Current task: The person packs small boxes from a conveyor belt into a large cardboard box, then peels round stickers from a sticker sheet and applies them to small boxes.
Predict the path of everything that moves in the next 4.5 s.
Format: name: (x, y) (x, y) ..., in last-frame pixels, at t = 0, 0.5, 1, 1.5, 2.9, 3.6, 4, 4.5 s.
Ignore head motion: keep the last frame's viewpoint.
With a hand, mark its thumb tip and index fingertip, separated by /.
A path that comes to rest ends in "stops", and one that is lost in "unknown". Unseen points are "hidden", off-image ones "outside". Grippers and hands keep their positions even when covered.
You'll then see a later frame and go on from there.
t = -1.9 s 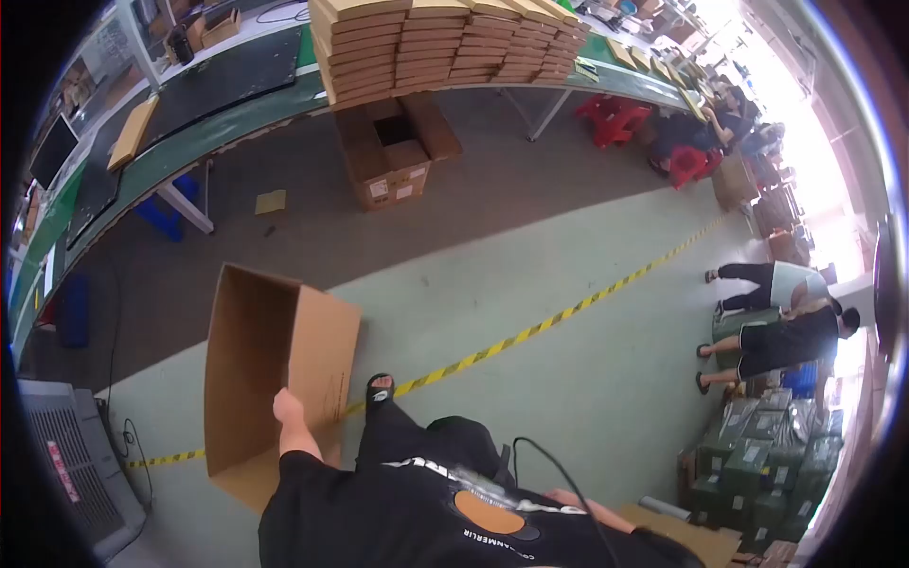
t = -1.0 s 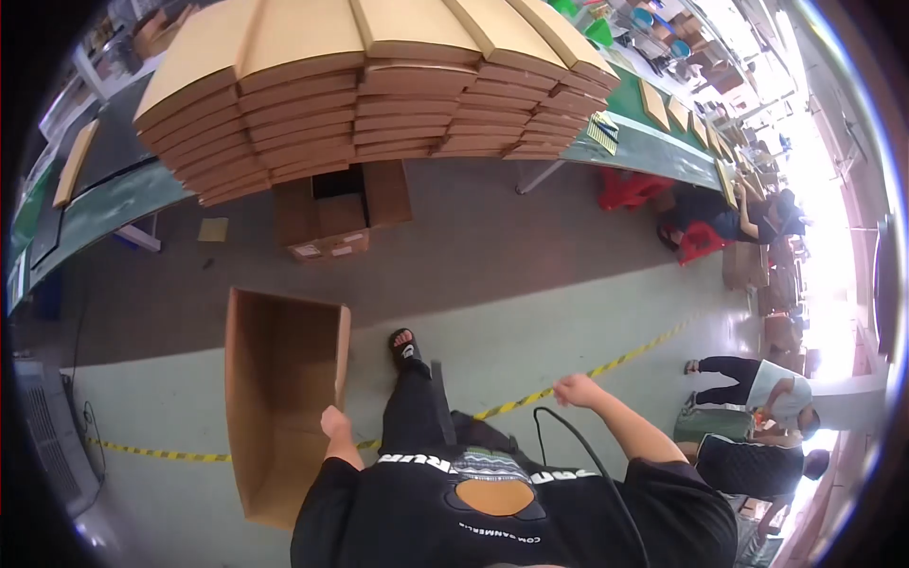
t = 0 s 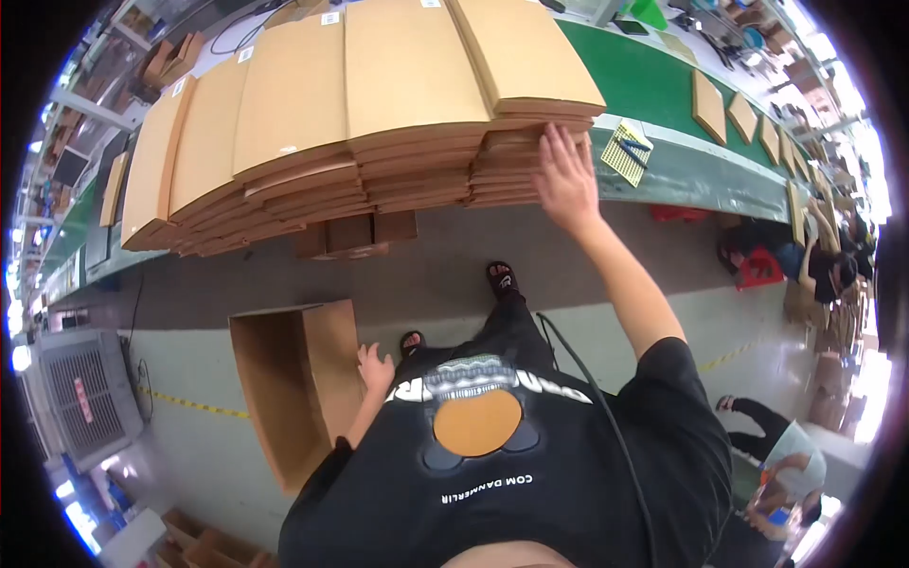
bunch of six flat boxes: (533, 78) (533, 78) (491, 90) (508, 94) (557, 159) (535, 147) (548, 159) (538, 256)
left hand: (388, 356)/(376, 344) (455, 289)/(438, 280) (513, 153)/(489, 183) (534, 143)/(517, 136) (499, 204)/(503, 193) (555, 203)/(528, 187) (531, 241)/(521, 221) (533, 452)/(523, 384)
right hand: (538, 173)/(542, 137) (566, 188)/(554, 152) outside outside/(474, 20) (532, 46)/(528, 77) (498, 98)/(494, 111) (520, 117)/(526, 126) (522, 261)/(500, 261)

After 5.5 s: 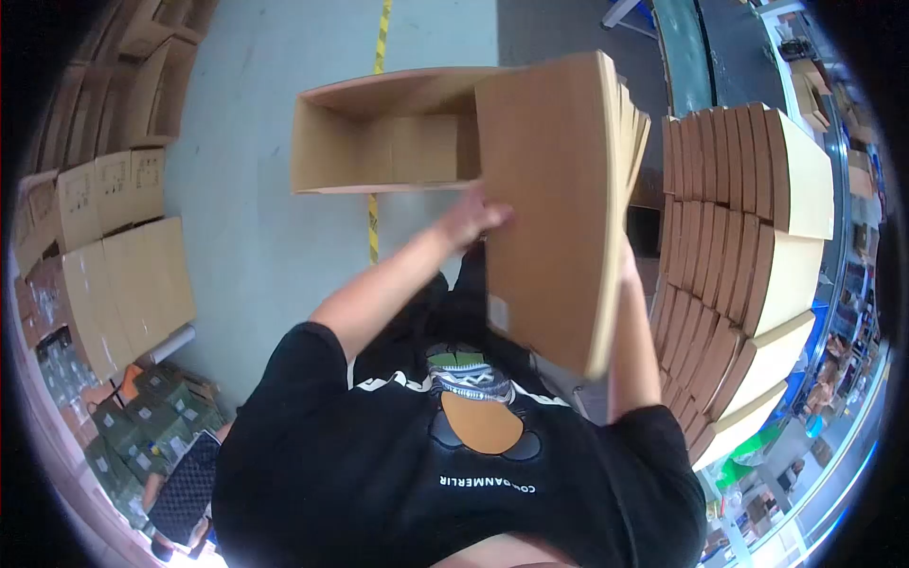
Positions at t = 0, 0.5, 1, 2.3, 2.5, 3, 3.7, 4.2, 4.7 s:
bunch of six flat boxes: (561, 206) (515, 126) (505, 149) (505, 166) (513, 171) (530, 173) (529, 176) (532, 178) (538, 180)
left hand: (511, 215)/(514, 177) (478, 111)/(492, 106) (465, 158)/(481, 138) (490, 126)/(500, 135) (483, 143)/(496, 157) (510, 153)/(515, 158) (509, 159)/(507, 163) stops
right hand: (606, 220)/(588, 205) (538, 132)/(551, 127) (513, 152)/(540, 151) (537, 159)/(537, 177) (543, 158)/(538, 178) (556, 162)/(559, 182) (512, 173)/(524, 166) (511, 173)/(530, 167) (527, 209)/(535, 204)

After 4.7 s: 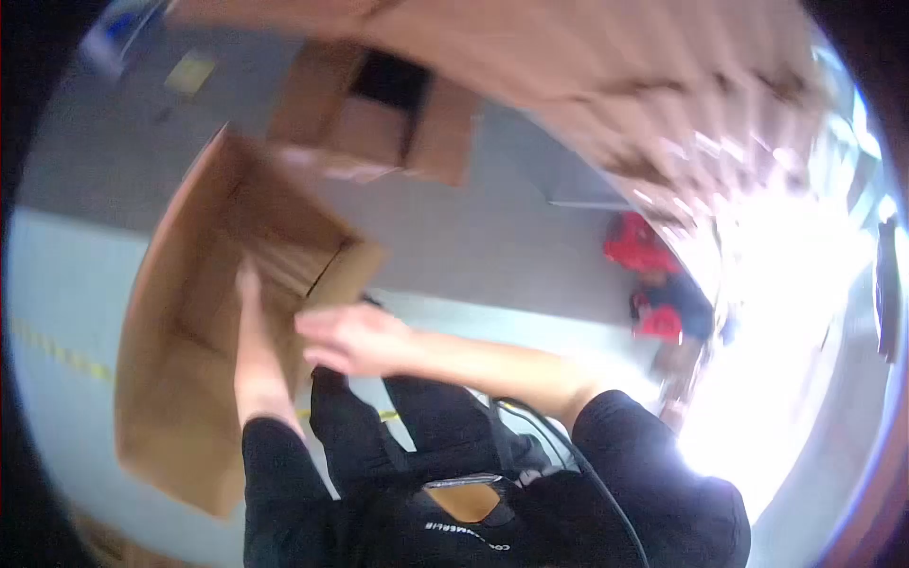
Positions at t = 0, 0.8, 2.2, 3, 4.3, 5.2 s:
bunch of three flat boxes: hidden (714, 179) (694, 434) (274, 527) (249, 267) (271, 281)
left hand: (253, 257)/(260, 257) (692, 266)/(653, 253) (682, 518)/(652, 489) (234, 510)/(223, 471) (236, 279)/(243, 272) (330, 357)/(332, 352)
right hand: (317, 360)/(308, 329) (743, 182)/(737, 170) (728, 314)/(695, 346) (271, 515)/(239, 464) (252, 295)/(239, 269) (675, 403)/(663, 392)

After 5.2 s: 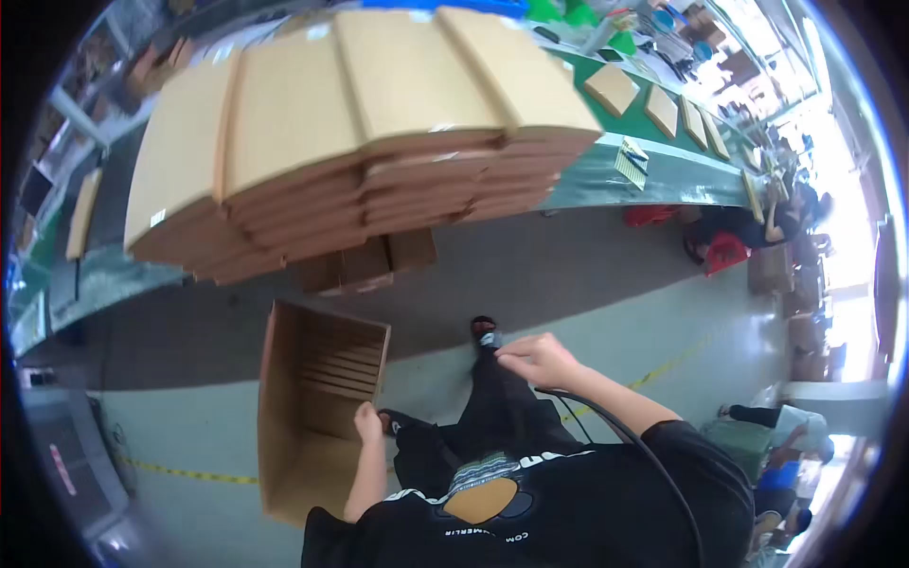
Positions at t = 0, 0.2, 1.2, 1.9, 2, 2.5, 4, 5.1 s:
flat box with barcode label: (672, 160) (672, 160) (578, 59) (632, 65) (658, 72) (698, 146) (703, 133) hidden
flat box with barcode label: (612, 88) (612, 88) (603, 87) (668, 91) (681, 100) (687, 160) (702, 128) (702, 128)
bunch of six flat boxes: (518, 92) (518, 92) (518, 92) (518, 92) (518, 92) (518, 92) (518, 92) (552, 109)
left hand: (370, 401)/(373, 400) (458, 344)/(458, 341) (548, 78)/(521, 66) (600, 71)/(582, 62) (626, 79)/(609, 72) (677, 142)/(671, 146) (608, 178)/(584, 179) (574, 161)/(540, 153)
right hand: (505, 359)/(503, 353) (613, 253)/(608, 253) (608, 86)/(626, 101) (683, 99)/(683, 96) (697, 111)/(696, 106) (704, 170)/(701, 166) (549, 19)/(538, 26) (533, 39)/(516, 57)

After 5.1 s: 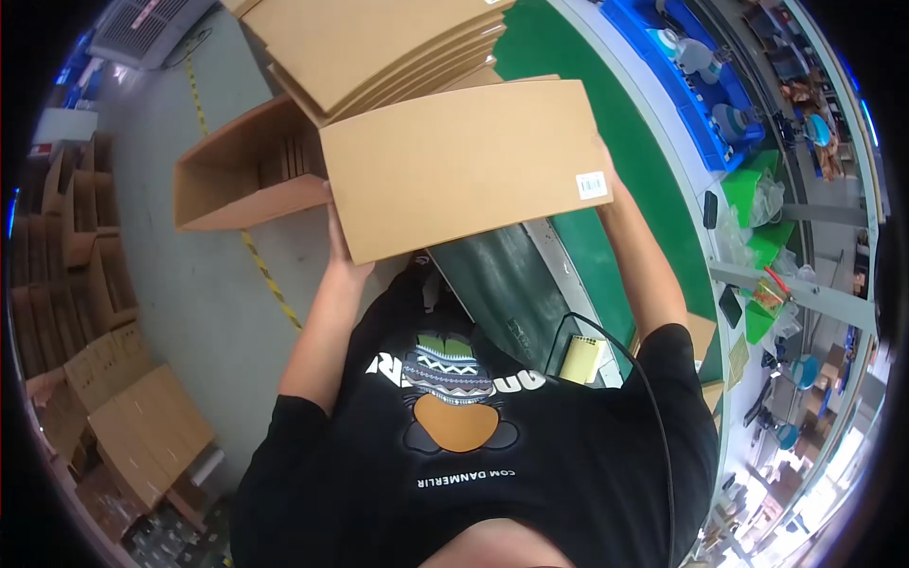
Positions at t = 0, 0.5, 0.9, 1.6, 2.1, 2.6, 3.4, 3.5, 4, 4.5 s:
bunch of six flat boxes: (466, 166) (465, 163) (466, 158) (443, 170) (448, 179) (459, 234) (245, 226) (226, 216) (217, 139) (232, 156)
left hand: (326, 183)/(364, 164) (353, 197)/(365, 180) (354, 185)/(368, 163) (342, 212)/(364, 178) (384, 207)/(410, 183) (415, 250)/(442, 234) (176, 260)/(187, 232) (157, 237)/(171, 211) (173, 128)/(186, 117) (196, 154)/(216, 142)
right hand: (583, 112)/(547, 109) (573, 124)/(546, 124) (568, 123)/(540, 126) (528, 113)/(516, 113) (444, 83)/(459, 108) (453, 146)/(465, 166) (233, 212)/(255, 215) (234, 211)/(254, 214) (231, 130)/(227, 134) (236, 157)/(245, 157)

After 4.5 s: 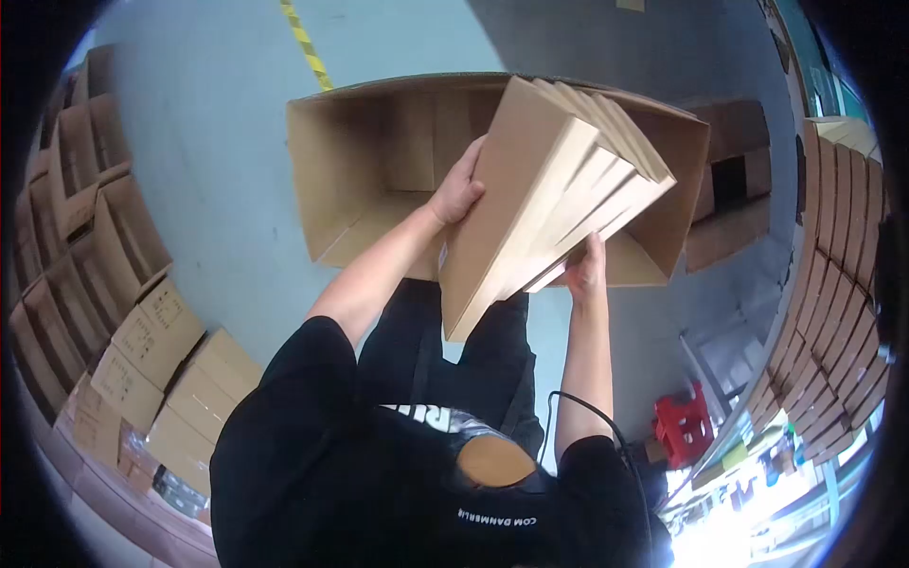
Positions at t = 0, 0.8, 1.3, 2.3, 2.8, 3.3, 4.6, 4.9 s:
bunch of six flat boxes: (547, 192) (481, 155) (482, 148) (483, 146) (478, 136) stops
bunch of three flat boxes: (812, 395) (812, 395) (812, 395) (812, 395) (812, 395) (798, 395) (626, 488) (497, 469)
left hand: (481, 188)/(498, 132) (444, 144)/(453, 139) (450, 130)/(453, 137) (432, 152)/(428, 154) (516, 249)/(511, 246) (769, 422)/(761, 386) (597, 522)/(644, 453) (382, 506)/(326, 425)
right hand: (588, 224)/(579, 206) (503, 137)/(508, 149) (515, 151)/(521, 132) (545, 213)/(552, 187) (662, 510)/(675, 501) (825, 390)/(826, 381) (704, 485)/(674, 478) (566, 462)/(530, 442)

